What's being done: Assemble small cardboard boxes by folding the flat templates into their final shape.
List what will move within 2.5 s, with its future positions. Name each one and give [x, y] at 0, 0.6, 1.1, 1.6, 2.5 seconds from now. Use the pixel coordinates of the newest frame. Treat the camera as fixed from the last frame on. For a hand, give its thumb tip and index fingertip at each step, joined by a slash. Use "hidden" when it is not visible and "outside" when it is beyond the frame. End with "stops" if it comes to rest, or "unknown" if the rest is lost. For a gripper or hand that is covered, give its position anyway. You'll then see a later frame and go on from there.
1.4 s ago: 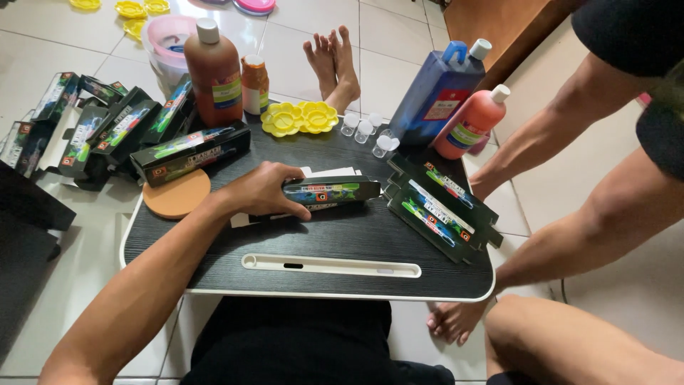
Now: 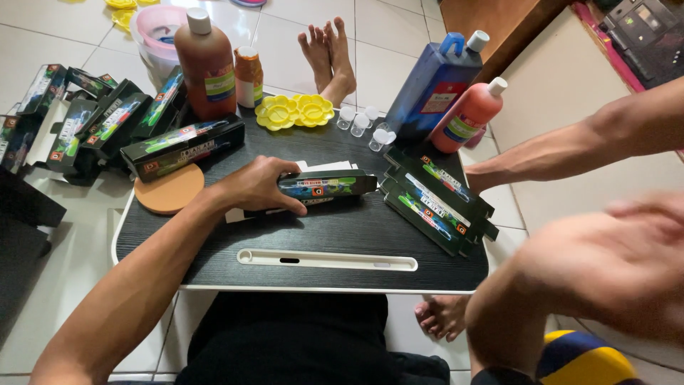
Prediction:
black printed cardboard box template: [312, 187] [310, 186] [309, 177] [308, 171] [313, 178]
left hand: [306, 215]/[300, 179] [308, 205]/[302, 166] [288, 196]/[291, 173] [288, 184]/[286, 141] [302, 179]/[300, 179]

